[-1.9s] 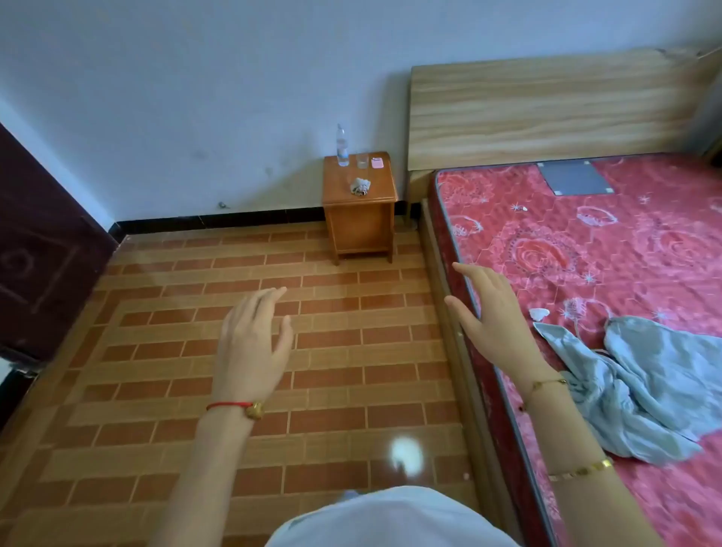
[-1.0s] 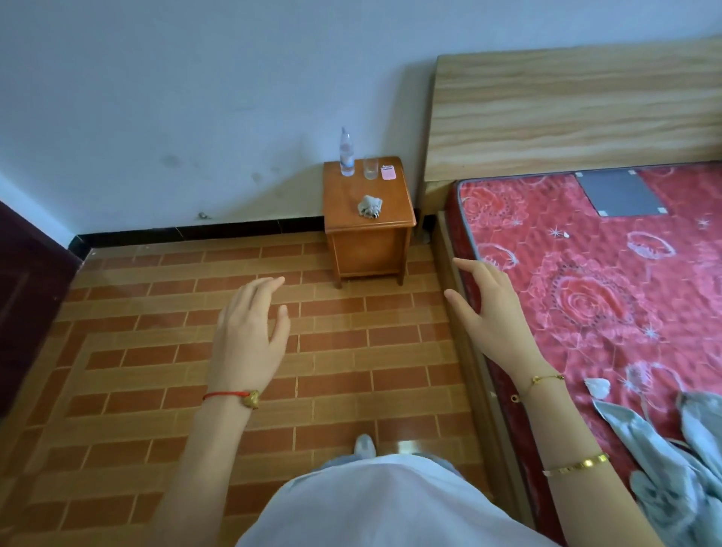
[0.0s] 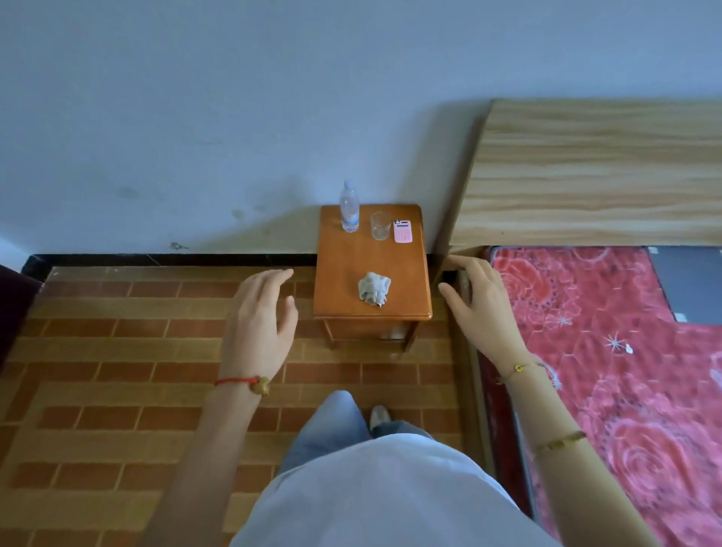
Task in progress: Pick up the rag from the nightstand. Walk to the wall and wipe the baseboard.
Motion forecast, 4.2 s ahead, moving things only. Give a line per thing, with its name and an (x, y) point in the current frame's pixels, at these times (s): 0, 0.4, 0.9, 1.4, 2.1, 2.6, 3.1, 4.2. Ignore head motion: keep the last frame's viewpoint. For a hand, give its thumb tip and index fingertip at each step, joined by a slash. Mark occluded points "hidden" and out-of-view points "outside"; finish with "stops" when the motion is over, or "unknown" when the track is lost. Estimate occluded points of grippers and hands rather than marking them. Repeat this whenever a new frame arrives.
crumpled gray rag: (375, 289) (375, 289) (375, 289) (365, 286) (360, 237) (320, 231) (194, 305) outside
left hand: (284, 298)/(286, 276) (293, 253)/(297, 236) (321, 274)/(322, 265) (327, 303)/(326, 291) (304, 270)/(305, 261) (257, 291)/(260, 293) (134, 425)/(140, 422) outside
right hand: (443, 283)/(449, 259) (405, 253)/(412, 234) (376, 266)/(385, 253) (371, 292)/(370, 278) (366, 246)/(364, 226) (330, 239)/(323, 217) (204, 302)/(189, 287) outside

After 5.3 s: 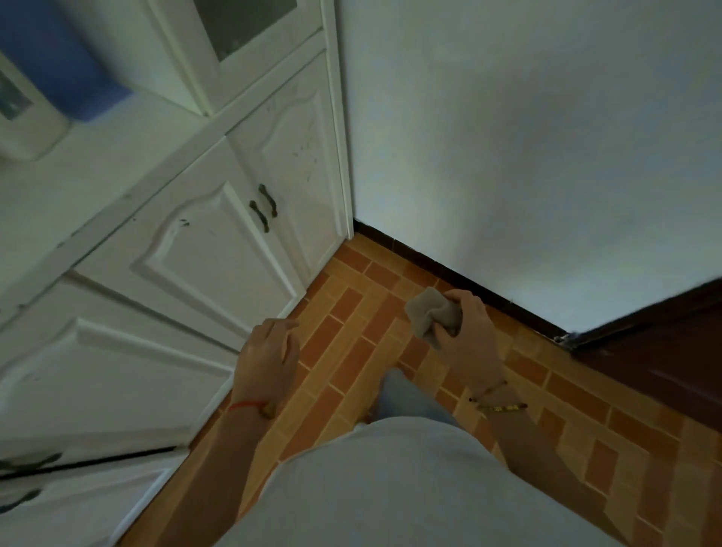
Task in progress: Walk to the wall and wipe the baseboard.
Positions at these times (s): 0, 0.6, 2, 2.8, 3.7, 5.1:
crumpled gray rag: (432, 314) (413, 165) (387, 234) (379, 253) (363, 246) (373, 237)
left hand: (292, 335)/(296, 327) (310, 176)/(315, 173) (350, 226)/(354, 228) (347, 262)/(350, 255) stops
right hand: (436, 321)/(444, 299) (418, 171)/(423, 154) (387, 237)/(391, 230) (381, 258)/(382, 253) (363, 251)/(366, 244) (374, 237)/(378, 239)

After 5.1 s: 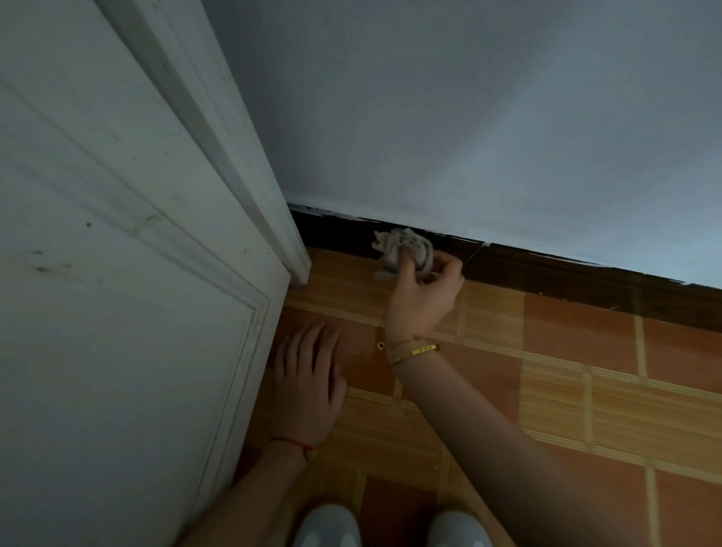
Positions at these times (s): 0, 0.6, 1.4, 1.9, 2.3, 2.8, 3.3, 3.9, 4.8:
crumpled gray rag: (403, 252) (384, 252) (354, 247) (412, 253) (383, 249) (401, 253) (358, 247) (360, 249) (409, 256)
right hand: (406, 249)/(426, 253) (388, 257)/(405, 258) (359, 250)/(375, 254) (412, 257)/(434, 247) (386, 258)/(410, 249) (401, 260)/(422, 248) (359, 242)/(381, 241) (361, 239)/(389, 244) (415, 245)/(447, 259)

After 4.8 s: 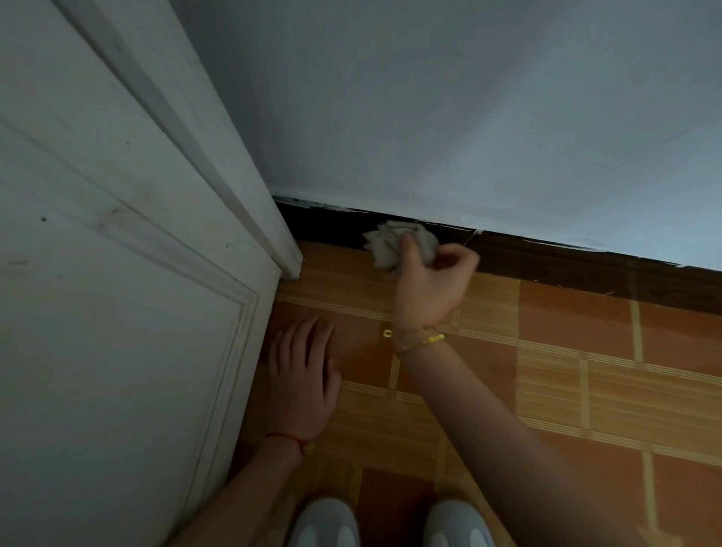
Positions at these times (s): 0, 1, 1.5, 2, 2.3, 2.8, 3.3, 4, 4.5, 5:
crumpled gray rag: (400, 246) (387, 254) (318, 229) (446, 259) (376, 265) (341, 262) (387, 273) (371, 269) (388, 274) (460, 272)
left hand: (330, 359)/(327, 325) (329, 359)/(326, 326) (330, 359)/(322, 331) (329, 360)/(325, 326) (328, 360)/(326, 326) (328, 360)/(324, 327) (329, 359)/(326, 325) (328, 359)/(326, 325) (329, 360)/(325, 326) (371, 345)/(367, 314)
right hand: (406, 235)/(438, 248) (381, 247)/(416, 253) (320, 222)/(354, 229) (445, 247)/(480, 257) (369, 271)/(395, 260) (341, 279)/(345, 253) (376, 278)/(396, 263) (377, 274)/(384, 256) (395, 284)/(404, 266) (465, 268)/(484, 263)

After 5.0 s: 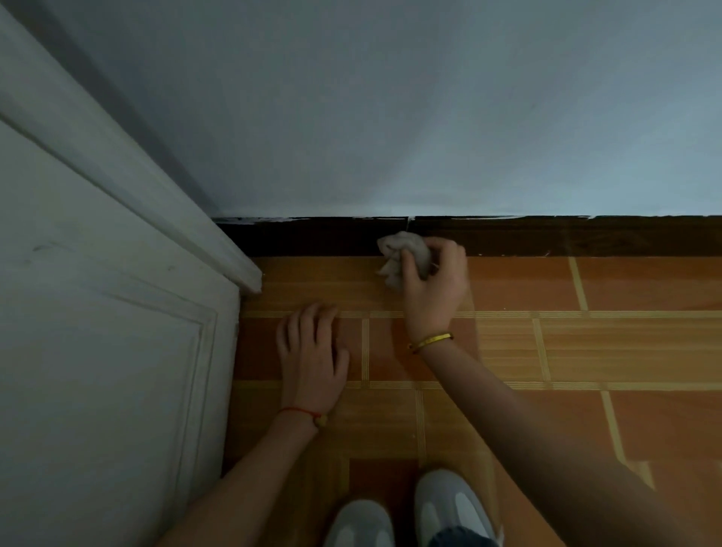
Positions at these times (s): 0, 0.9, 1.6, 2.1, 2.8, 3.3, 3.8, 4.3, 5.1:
crumpled gray rag: (404, 257) (445, 247) (385, 241) (402, 247) (452, 241) (484, 244) (453, 249) (447, 260) (466, 240)
left hand: (338, 341)/(331, 313) (345, 336)/(341, 306) (345, 337)/(341, 308) (345, 337)/(341, 308) (345, 336)/(340, 308) (389, 324)/(383, 295) stops
right hand: (408, 252)/(423, 245) (447, 244)/(471, 241) (388, 236)/(406, 232) (408, 244)/(425, 240) (465, 239)/(480, 230) (499, 240)/(515, 232) (460, 252)/(475, 244) (449, 263)/(467, 254) (469, 247)/(485, 242)

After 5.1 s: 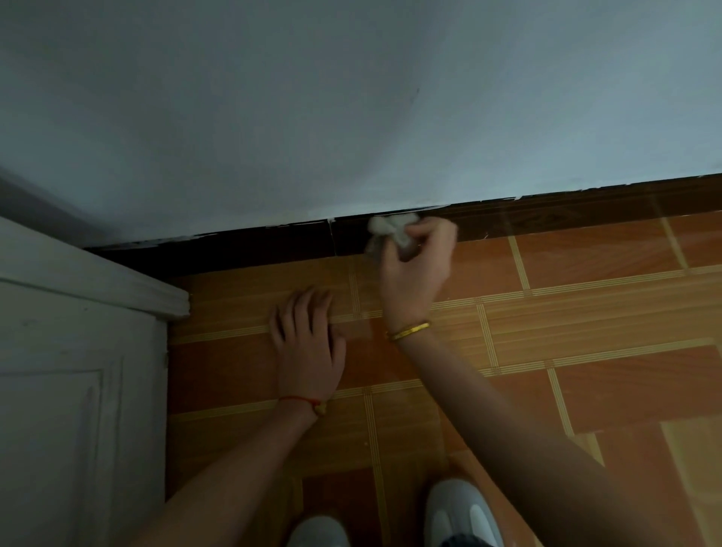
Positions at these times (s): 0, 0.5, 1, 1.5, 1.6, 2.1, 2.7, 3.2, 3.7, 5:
crumpled gray rag: (394, 235) (469, 233) (469, 246) (472, 234) (501, 226) (482, 228) (516, 229) (462, 243) (483, 246) (489, 239)
left hand: (333, 329)/(324, 297) (332, 328)/(324, 298) (330, 329)/(323, 300) (330, 328)/(323, 300) (331, 329)/(324, 300) (336, 330)/(325, 302) (395, 313)/(390, 279) stops
right hand: (398, 241)/(413, 235) (477, 231)/(492, 228) (479, 252)/(492, 241) (490, 231)/(503, 224) (513, 222)/(529, 216) (491, 227)/(503, 220) (526, 228)/(539, 221) (470, 249)/(480, 239) (496, 247)/(506, 237) (492, 243)/(504, 233)

